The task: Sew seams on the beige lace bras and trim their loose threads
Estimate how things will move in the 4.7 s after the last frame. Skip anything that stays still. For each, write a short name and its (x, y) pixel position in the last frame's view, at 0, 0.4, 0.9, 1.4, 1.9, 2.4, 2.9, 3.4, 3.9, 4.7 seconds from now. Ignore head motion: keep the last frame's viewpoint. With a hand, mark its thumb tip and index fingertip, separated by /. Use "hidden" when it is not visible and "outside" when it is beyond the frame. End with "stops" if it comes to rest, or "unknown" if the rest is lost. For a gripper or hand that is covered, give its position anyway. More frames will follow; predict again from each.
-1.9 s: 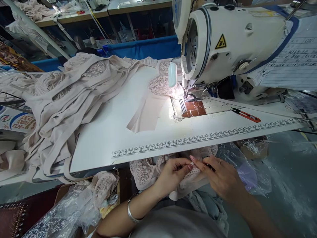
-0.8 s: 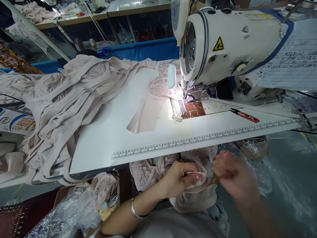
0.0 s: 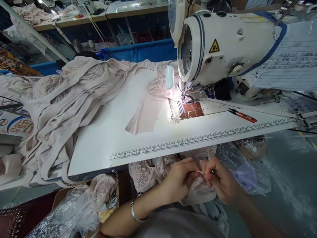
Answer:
beige lace bra: (199, 190) (198, 187) (194, 187) (195, 186) (194, 187) (194, 187) (195, 191) (194, 195) (197, 189) (195, 185)
wooden-handled awl: hidden hidden (211, 168) (208, 166) (211, 168) (211, 170) (226, 166) (241, 161) hidden hidden
left hand: (199, 170)/(198, 181) (203, 168)/(195, 173) (199, 164)/(198, 168) (201, 165)/(200, 169) (200, 165)/(200, 170) (200, 164)/(199, 169) (200, 168)/(202, 175) (200, 169)/(189, 179) (200, 168)/(194, 176) (203, 165)/(196, 171)
right hand: (208, 165)/(208, 174) (219, 155)/(212, 151) (210, 163)/(194, 157) (208, 166)/(195, 157) (210, 165)/(198, 156) (210, 166)/(195, 157) (202, 167)/(191, 156) (241, 143)/(248, 163) (206, 161)/(207, 168) (212, 163)/(197, 155)

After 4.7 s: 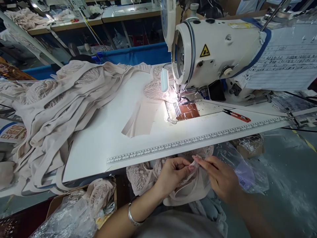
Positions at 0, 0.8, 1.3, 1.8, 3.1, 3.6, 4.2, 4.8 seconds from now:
left hand: (199, 166)/(193, 172) (197, 164)/(197, 170) (197, 165)/(198, 170) (196, 164)/(197, 171) (192, 168)/(189, 177) (189, 168)/(187, 180) (191, 166)/(186, 179) (188, 175)/(191, 177)
right hand: (208, 164)/(193, 156) (205, 164)/(192, 158) (203, 164)/(191, 158) (204, 166)/(192, 156) (199, 158)/(202, 169) (216, 150)/(215, 156) (203, 158)/(204, 167) (199, 164)/(195, 166)

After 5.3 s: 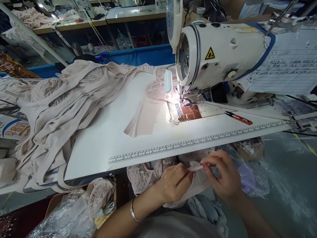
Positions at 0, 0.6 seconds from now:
right hand: (208, 161)/(204, 164) (195, 165)/(187, 159)

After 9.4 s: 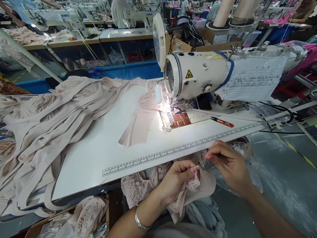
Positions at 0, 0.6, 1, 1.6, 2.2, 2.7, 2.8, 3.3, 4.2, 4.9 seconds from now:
beige lace bra: (197, 185) (196, 186) (195, 184) (195, 181) (190, 186) stops
wooden-handled awl: (223, 157) (229, 154) (233, 152) (265, 149) (232, 155) (214, 158) (211, 159) (208, 162) stops
left hand: (200, 168)/(198, 178) (200, 168)/(196, 178) (200, 167)/(197, 177) (198, 164)/(195, 173) (193, 161)/(193, 160) (198, 164)/(195, 170) (199, 164)/(194, 169) (197, 162)/(194, 169) (197, 162)/(194, 170) (199, 164)/(195, 169)
right hand: (207, 152)/(207, 161) (198, 165)/(200, 170) (226, 145)/(226, 151) (311, 132)/(270, 152) (200, 160)/(198, 166) (201, 160)/(201, 164) (203, 160)/(199, 157) (209, 162)/(192, 153) (208, 162)/(191, 155) (207, 164)/(189, 156)

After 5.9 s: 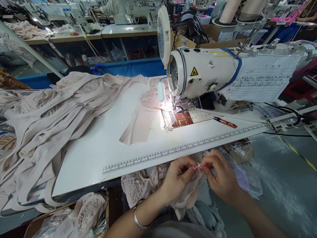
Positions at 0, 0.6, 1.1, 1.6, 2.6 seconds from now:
beige lace bra: (191, 189) (190, 188) (188, 191) (189, 185) (182, 187)
left hand: (202, 164)/(197, 172) (196, 163)/(194, 173) (188, 162)/(195, 168) (194, 159)/(198, 169) (192, 156)/(187, 158)
right hand: (203, 161)/(203, 168) (212, 154)/(213, 161) (196, 167)/(200, 177) (208, 166)/(205, 174) (205, 151)/(191, 156)

